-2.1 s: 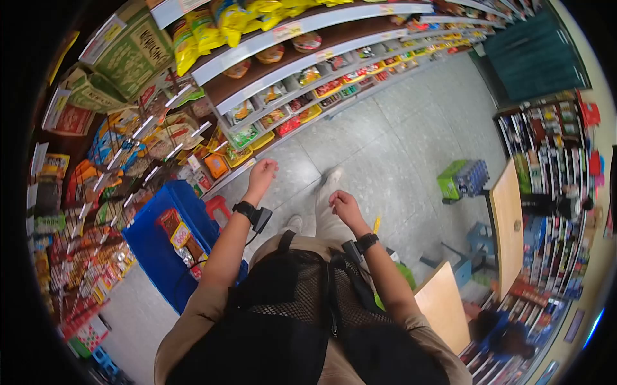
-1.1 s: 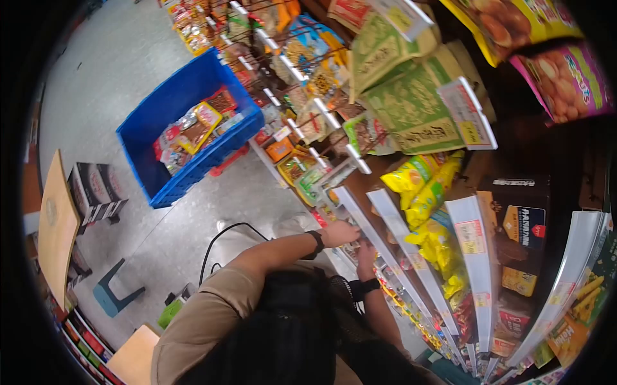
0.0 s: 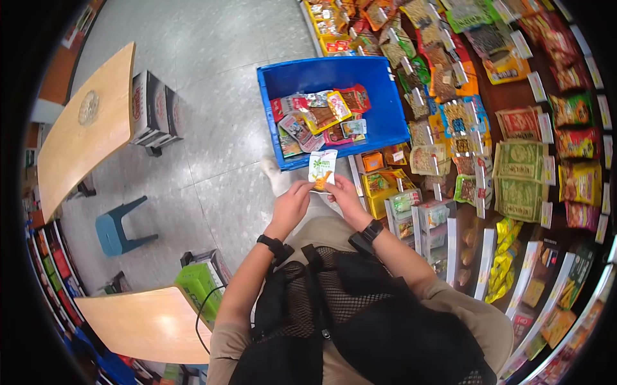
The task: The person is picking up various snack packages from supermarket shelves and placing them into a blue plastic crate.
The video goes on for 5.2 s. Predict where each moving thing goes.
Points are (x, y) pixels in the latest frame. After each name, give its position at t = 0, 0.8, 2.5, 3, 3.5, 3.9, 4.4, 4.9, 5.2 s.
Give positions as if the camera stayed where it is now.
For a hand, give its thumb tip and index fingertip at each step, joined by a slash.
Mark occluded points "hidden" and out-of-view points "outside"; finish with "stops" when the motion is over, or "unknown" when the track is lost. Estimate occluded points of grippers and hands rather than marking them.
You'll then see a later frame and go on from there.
small white and green snack packet: (322, 169) (335, 136) stops
left hand: (308, 196)/(313, 186) (168, 157)/(168, 160) outside outside outside outside outside outside unknown
right hand: (327, 185)/(326, 177) (305, 124)/(301, 126) outside (287, 5)/(287, 9) outside outside outside outside unknown

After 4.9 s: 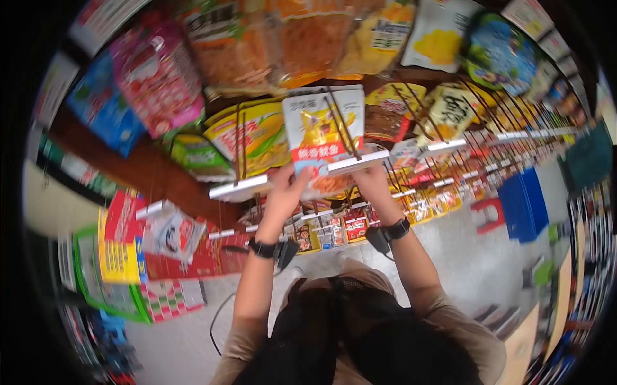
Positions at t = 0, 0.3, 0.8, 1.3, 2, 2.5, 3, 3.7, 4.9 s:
squid snack pouch with yellow cartoon cat: (325, 139) (339, 188) (451, 253) (503, 311) (508, 271) (524, 242) (525, 213) stops
left hand: (310, 172)/(305, 168) (318, 225)/(322, 214) (456, 264)/(453, 261) (503, 304)/(499, 306) (524, 257)/(520, 260) (543, 228)/(540, 229) (548, 209)/(544, 207) (536, 204)/(535, 200) (477, 282)/(476, 282)
right hand: (347, 167)/(349, 159) (363, 237)/(370, 223) (461, 285)/(464, 274) (509, 321)/(508, 320) (528, 272)/(528, 271) (547, 243)/(544, 246) (552, 220)/(549, 220) (543, 219)/(541, 220) (519, 203)/(520, 204)

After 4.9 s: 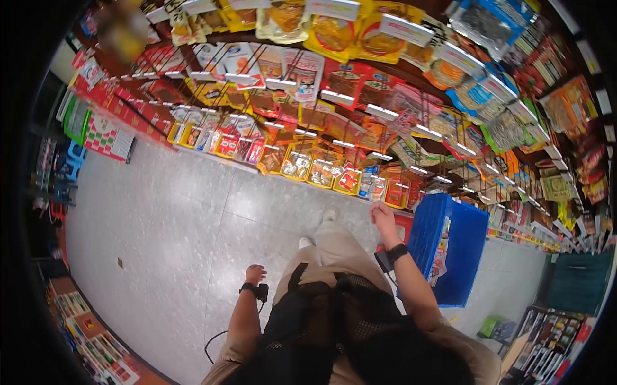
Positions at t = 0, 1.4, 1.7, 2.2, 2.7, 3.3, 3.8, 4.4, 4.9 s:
white and red illustrated snack packet: (304, 75) (295, 90) (279, 124) (313, 157) (393, 243) (387, 294) (422, 281) (428, 232) (428, 232)
left hand: (261, 267)/(264, 267) (268, 85)/(268, 84) (267, 94)/(276, 105) (304, 151)/(315, 153) (403, 260)/(402, 259) (418, 302)/(411, 301) (449, 290)/(447, 289) (452, 292)/(450, 286) (466, 311)/(466, 306)
right hand: (374, 209)/(371, 210) (299, 77)/(302, 74) (286, 105)/(283, 102) (294, 173)/(302, 171) (402, 283)/(400, 283) (414, 322)/(403, 320) (444, 306)/(441, 307) (435, 349)/(435, 347) (441, 368)/(443, 367)

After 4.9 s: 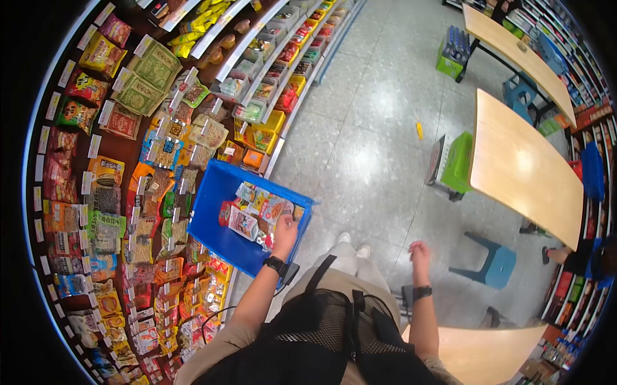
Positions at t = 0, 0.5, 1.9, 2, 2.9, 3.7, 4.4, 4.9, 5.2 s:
narrow yellow snack packet: hidden hidden (232, 2) (233, 4) (254, 131) (214, 175) hidden hidden hidden
left hand: (294, 222)/(291, 218) (311, 156)/(310, 156) (256, 11)/(256, 12) (257, 25)/(256, 26) (252, 132)/(258, 128) (240, 185)/(237, 196) (305, 64)/(305, 67) (316, 28)/(317, 31) (318, 23)/(319, 28)
right hand: (414, 248)/(412, 246) (400, 174)/(397, 177) outside outside (261, 112)/(255, 114) (272, 122)/(273, 125) (345, 34)/(344, 41) (360, 35)/(357, 41) (351, 5)/(349, 13)

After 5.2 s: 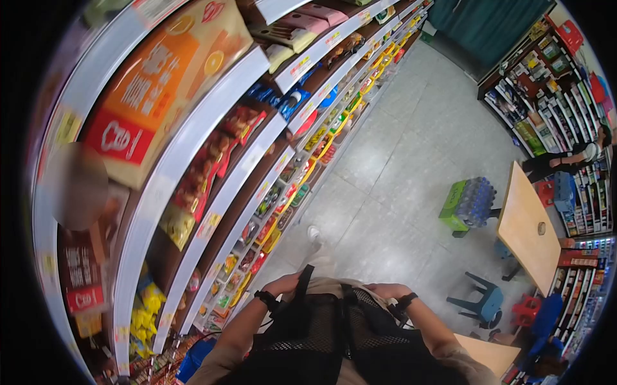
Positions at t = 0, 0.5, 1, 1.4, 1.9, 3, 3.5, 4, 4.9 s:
orange and black snack bag: hidden (354, 44) (354, 44) (354, 44) (354, 44) (354, 44) (354, 44) (371, 42) (343, 289)
left hand: (307, 280)/(308, 269) (316, 249)/(317, 238) (349, 221)/(348, 218) (366, 207)/(361, 212) (343, 190)/(342, 195) (368, 134)/(367, 136) (367, 74)/(368, 79) (388, 55)/(395, 60) (360, 293)/(342, 297)
right hand: (365, 299)/(358, 287) (369, 235)/(381, 225) (400, 194)/(391, 197) (409, 181)/(406, 184) (395, 172)/(394, 173) (407, 121)/(406, 125) (392, 92)/(390, 93) (386, 42)/(380, 40) (365, 276)/(352, 274)

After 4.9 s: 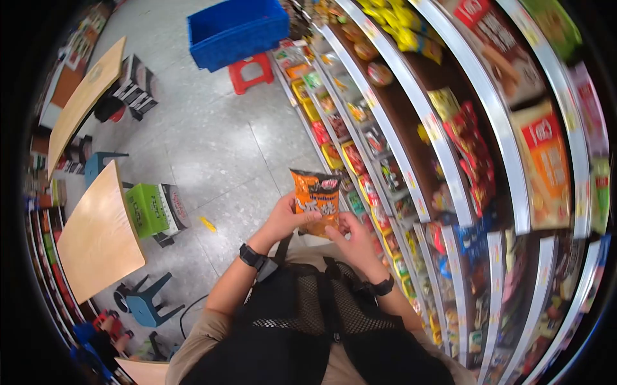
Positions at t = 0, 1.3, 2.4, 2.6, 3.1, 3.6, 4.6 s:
orange and black snack bag: (316, 201) (181, 42) (185, 16) (191, 25) (209, 14) hidden hidden
left hand: (318, 216)/(319, 196) (176, 29)/(178, 32) (169, 16)/(174, 14) (177, 22)/(183, 21) (160, 25)/(162, 27) (137, 42)/(136, 44) outside
right hand: (329, 230)/(334, 218) (185, 35)/(188, 35) (181, 11)/(182, 15) (188, 18)/(189, 23) (202, 19)/(203, 20) outside outside

